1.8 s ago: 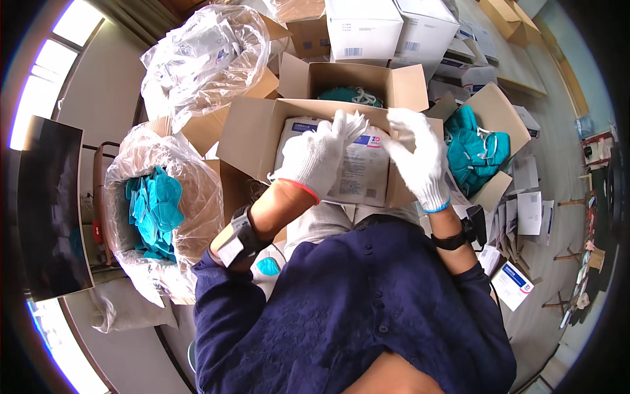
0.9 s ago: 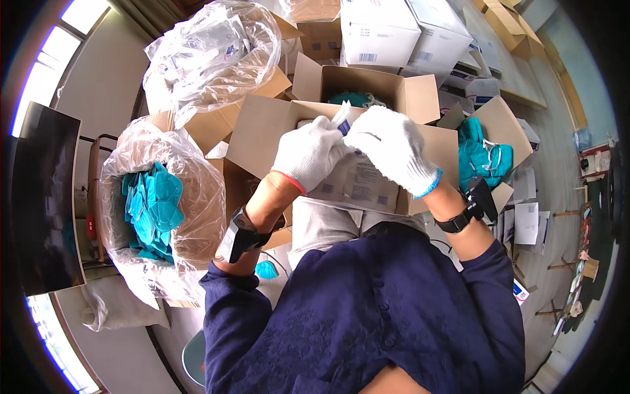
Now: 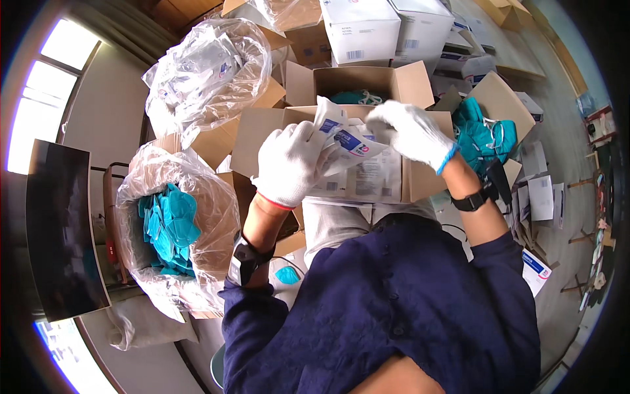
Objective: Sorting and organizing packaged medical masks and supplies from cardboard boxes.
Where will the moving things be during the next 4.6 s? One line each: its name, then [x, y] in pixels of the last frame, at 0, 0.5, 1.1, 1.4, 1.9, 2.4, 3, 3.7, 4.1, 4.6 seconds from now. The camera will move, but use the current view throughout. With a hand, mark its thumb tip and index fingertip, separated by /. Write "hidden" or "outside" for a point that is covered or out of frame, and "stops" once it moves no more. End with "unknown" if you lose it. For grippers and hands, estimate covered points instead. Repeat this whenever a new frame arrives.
bunch of white mask packets: [346, 143] [353, 146] [344, 152] [330, 173] [359, 159] [325, 170] [362, 170] [342, 185] [345, 179] [336, 178]
left hand: [329, 149]/[320, 144] [349, 155]/[341, 145] [337, 139]/[334, 128] [332, 146]/[332, 140] [338, 175]/[347, 166] [330, 190]/[321, 169] [353, 150]/[350, 144] [346, 142]/[343, 132] [333, 135]/[330, 132] [335, 192]/[319, 178]
right hand: [373, 131]/[373, 123] [366, 125]/[368, 115] [352, 130]/[348, 125] [340, 144]/[338, 140] [351, 111]/[358, 110] [353, 140]/[352, 127] [374, 122]/[373, 109] [353, 137]/[352, 130] [327, 102]/[338, 101] [343, 123]/[351, 116]

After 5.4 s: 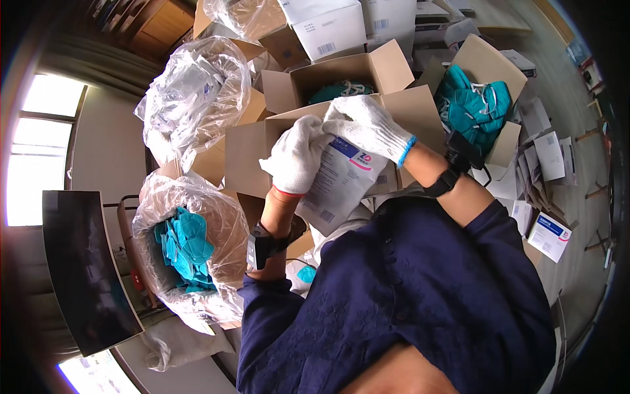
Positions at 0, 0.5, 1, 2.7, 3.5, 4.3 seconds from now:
bunch of white mask packets: [340, 177] [352, 173] [328, 171] [321, 74] [349, 69] [384, 21]
bunch of teal masks: hidden hidden hidden [305, 72] [318, 80] [334, 88]
left hand: [327, 135]/[317, 131] [340, 149]/[337, 150] [268, 140]/[268, 141] [312, 77]/[315, 79] [300, 78]/[311, 80] [334, 80]/[329, 60]
right hand: [328, 125]/[331, 122] [321, 106]/[332, 108] [359, 93]/[349, 86] [335, 53]/[327, 48] [371, 49]/[370, 49] [412, 31]/[411, 24]

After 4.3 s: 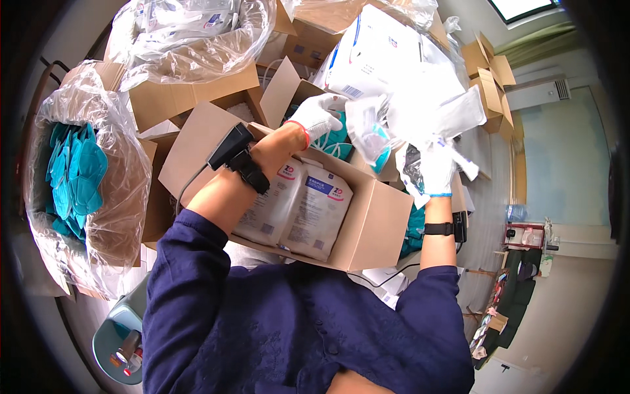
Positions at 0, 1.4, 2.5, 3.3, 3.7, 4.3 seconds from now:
bunch of white mask packets: [413, 113] [399, 83] [316, 73] [322, 85] [350, 115] outside
left hand: [339, 126]/[348, 104] [374, 119]/[381, 110] [281, 64]/[275, 49] [282, 100]/[289, 88] [324, 153]/[323, 133] [133, 11]/outside
right hand: [426, 141]/[429, 134] [395, 130]/[391, 127] [370, 206]/[366, 191] [387, 176]/[386, 174] [332, 167]/[315, 158] [304, 243]/[312, 190]

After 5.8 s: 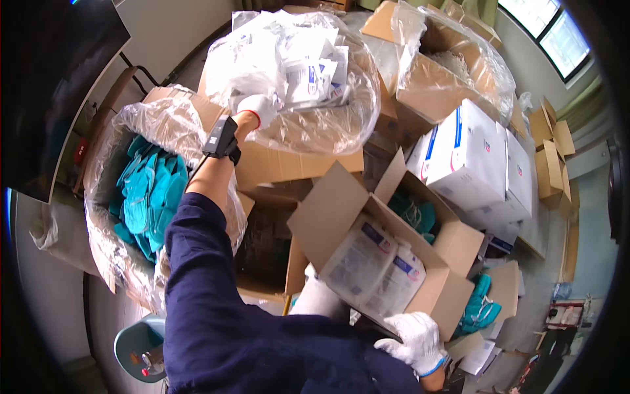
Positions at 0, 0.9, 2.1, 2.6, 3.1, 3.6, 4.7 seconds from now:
bunch of white mask packets: [358, 258] [353, 275] [383, 288] [395, 296] [405, 310] [402, 319] [398, 324]
single white mask packet: hidden hidden hidden hidden [402, 280] [380, 289] [380, 289]
left hand: [274, 108]/[268, 105] [366, 264]/[349, 229] [387, 290]/[382, 267] [393, 299]/[395, 283] [393, 308]/[401, 292] [392, 308]/[425, 299] [394, 317]/[392, 314]
right hand: [378, 339]/[391, 321] [388, 348]/[394, 348] [388, 347]/[394, 345] [384, 347]/[395, 344] [411, 347]/[424, 338] [423, 315]/[436, 308] [415, 319]/[418, 315]

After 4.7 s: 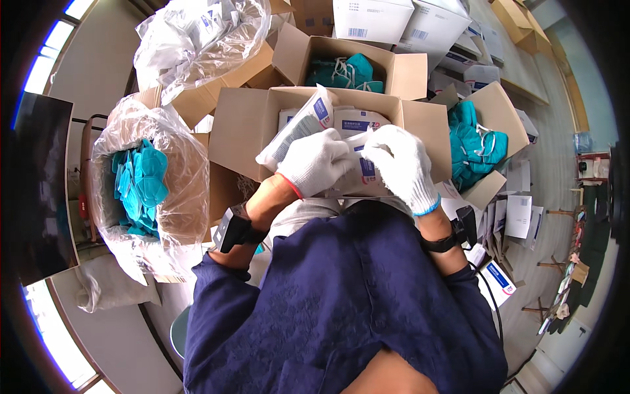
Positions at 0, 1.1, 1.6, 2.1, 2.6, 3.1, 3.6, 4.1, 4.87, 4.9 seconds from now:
bunch of white mask packets: [356, 165] [335, 123] [341, 154] [342, 156] [331, 165] [336, 157] [347, 149] [349, 154] [349, 141] [353, 146]
left hand: [349, 161]/[347, 159] [319, 151]/[312, 148] [333, 134]/[327, 131] [336, 134]/[329, 119] [335, 123]/[334, 100] [347, 112]/[342, 106] [335, 151]/[311, 142] [349, 132]/[330, 113] [359, 163]/[342, 159] [361, 172]/[343, 167]
right hand: [369, 151]/[372, 146] [364, 76]/[367, 77] [353, 122]/[359, 96] [354, 121]/[357, 102] [349, 121]/[350, 111] [345, 89]/[353, 93] [368, 79]/[364, 82] [360, 120]/[357, 112] [339, 73]/[340, 68] [342, 71]/[343, 67]

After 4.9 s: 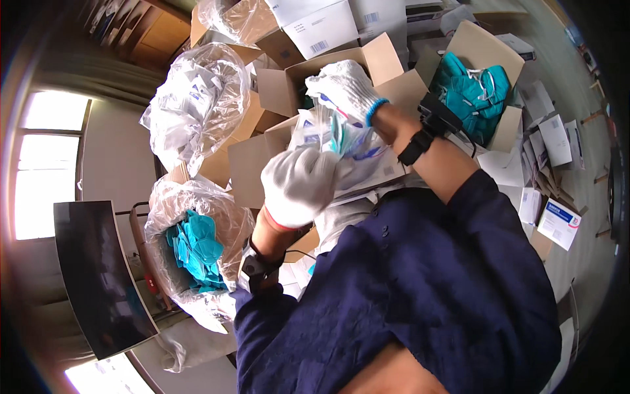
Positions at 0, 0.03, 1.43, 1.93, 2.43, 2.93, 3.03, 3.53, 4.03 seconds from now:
bunch of white mask packets: [345, 148] [350, 150] [475, 84] [485, 93] [506, 66] [535, 64] [545, 63] [533, 71] outside
bunch of teal masks: hidden hidden [513, 90] [495, 74] [489, 72] stops
left hand: [350, 164]/[333, 168] [353, 172]/[334, 175] [445, 68]/[451, 74] [436, 47]/[436, 68] [425, 38]/[428, 52] [434, 48]/[437, 62] [434, 50]/[436, 63] [493, 109]/[484, 74] [490, 42]/[477, 20]
right hand: [316, 92]/[315, 88] [318, 89]/[317, 85] [518, 85]/[511, 54] [509, 81]/[508, 75] [532, 77]/[529, 85] [564, 91]/[557, 90] [568, 94]/[563, 92] [534, 88]/[533, 87] [488, 58]/[485, 53]

